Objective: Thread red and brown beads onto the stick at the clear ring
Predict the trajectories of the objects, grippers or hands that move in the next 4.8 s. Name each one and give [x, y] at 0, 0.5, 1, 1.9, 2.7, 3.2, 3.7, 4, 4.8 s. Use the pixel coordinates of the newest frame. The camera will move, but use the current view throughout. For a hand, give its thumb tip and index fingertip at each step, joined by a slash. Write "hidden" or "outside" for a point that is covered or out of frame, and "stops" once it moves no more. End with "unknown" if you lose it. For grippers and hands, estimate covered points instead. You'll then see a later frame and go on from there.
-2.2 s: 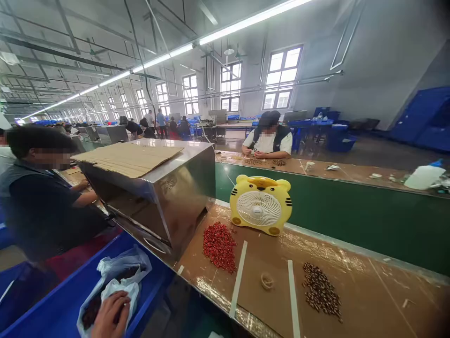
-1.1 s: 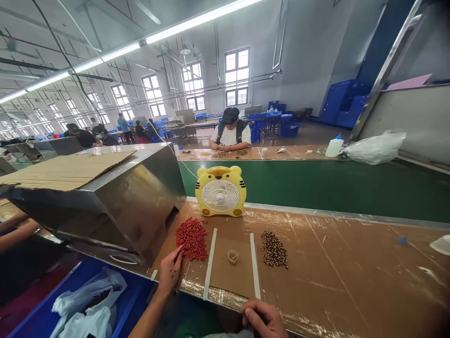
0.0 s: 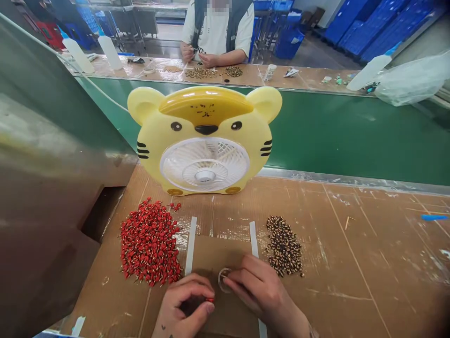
thin wooden stick: [223, 275] [225, 276] [226, 277] [229, 289] [236, 283] [230, 280] stops
red bead: [210, 300] [213, 298] [211, 288] [216, 283] [215, 286] [215, 286] [215, 285] [216, 263] [219, 259]
brown bead: hidden hidden hidden hidden hidden hidden [263, 252] [225, 262] [222, 260]
left hand: [211, 304]/[213, 301] [213, 301]/[215, 293] [214, 288]/[213, 288] [216, 283]/[213, 276] [214, 288]/[216, 286] unknown
right hand: [232, 284]/[236, 288] [231, 281]/[232, 284] [230, 284]/[231, 286] [240, 286]/[238, 290] [242, 282]/[243, 286] [279, 256]/[274, 251] [268, 255]/[265, 254] [230, 266]/[225, 265] [225, 262]/[220, 263]

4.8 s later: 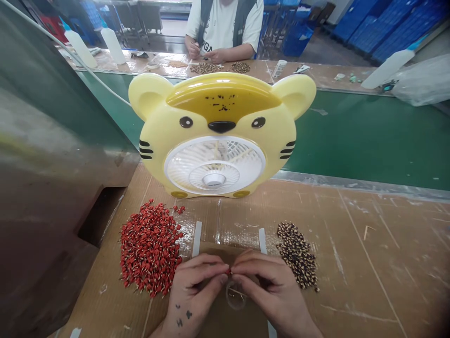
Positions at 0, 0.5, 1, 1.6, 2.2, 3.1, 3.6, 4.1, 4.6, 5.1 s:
red bead: [229, 272] [228, 276] [224, 237] [220, 233] stops
brown bead: [231, 272] [231, 276] [223, 253] [217, 233] stops
left hand: [226, 274]/[230, 271] [224, 280]/[235, 276] [219, 235]/[228, 237] [182, 234]/[186, 236] [187, 237]/[187, 244] [221, 295]/[220, 282] [223, 288]/[221, 282] [225, 285]/[221, 281] [227, 288]/[224, 284] [223, 287]/[219, 283]
right hand: [235, 276]/[229, 278] [231, 279]/[228, 282] [255, 245]/[250, 240] [253, 306]/[248, 293] [252, 299]/[247, 298] [247, 296]/[248, 301] [247, 293]/[250, 300] [261, 293]/[261, 295] [251, 291]/[250, 292] [255, 298]/[259, 294]

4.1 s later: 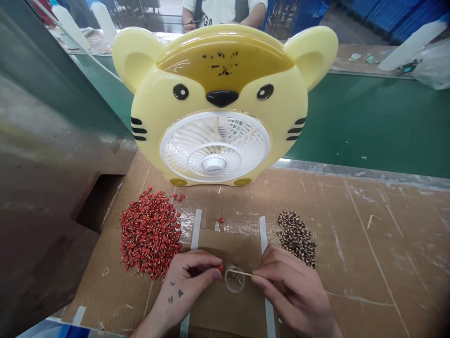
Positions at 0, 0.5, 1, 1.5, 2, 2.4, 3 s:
brown bead: hidden hidden hidden hidden [254, 259] [230, 268] [230, 269]
right hand: [261, 277]/[261, 280] [250, 275]/[249, 276] [255, 282]/[259, 278] [286, 237]/[281, 236] [261, 263]/[259, 263] [237, 271]/[232, 272] [233, 275]/[228, 277]

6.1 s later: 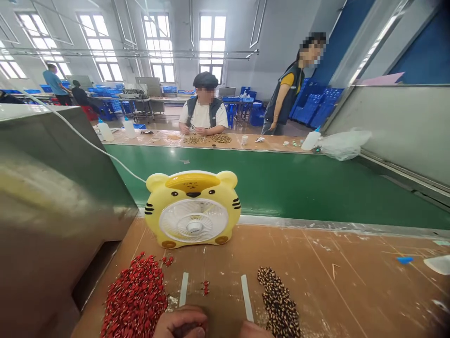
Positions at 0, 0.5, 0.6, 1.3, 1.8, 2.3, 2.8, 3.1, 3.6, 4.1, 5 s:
thin wooden stick: hidden hidden outside outside [220, 333] [216, 330] outside stops
red bead: hidden hidden [203, 330] [203, 329] [204, 333] [203, 332] [201, 334] [203, 336] [203, 335] [211, 331] [212, 326]
brown bead: hidden hidden hidden hidden hidden hidden hidden hidden hidden [223, 321] [215, 327]

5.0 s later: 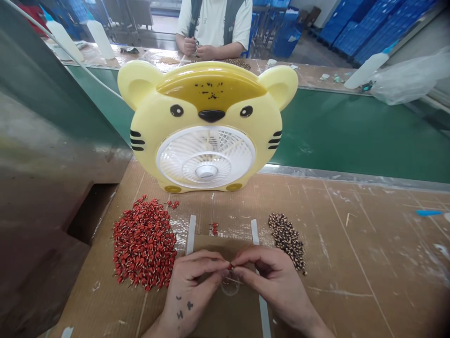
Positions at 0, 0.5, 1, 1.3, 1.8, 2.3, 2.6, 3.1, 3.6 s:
red bead: [229, 268] [228, 265] [208, 227] stops
red bead: hidden hidden hidden hidden hidden [182, 227] [193, 252] [215, 267] [219, 264]
left hand: [227, 268]/[230, 265] [226, 265]/[230, 256] [201, 229]/[209, 227] [171, 229]/[175, 229] [177, 234]/[181, 240] [176, 235]/[176, 244] [186, 246]/[184, 249] [215, 255]/[207, 249] [223, 266]/[219, 263]
right hand: [235, 270]/[233, 269] [233, 268]/[230, 266] [253, 273]/[250, 272] [247, 286]/[243, 287] [241, 284]/[237, 288] [238, 280]/[233, 281] [238, 281]/[239, 284] [242, 282]/[242, 286] [254, 275]/[252, 277]

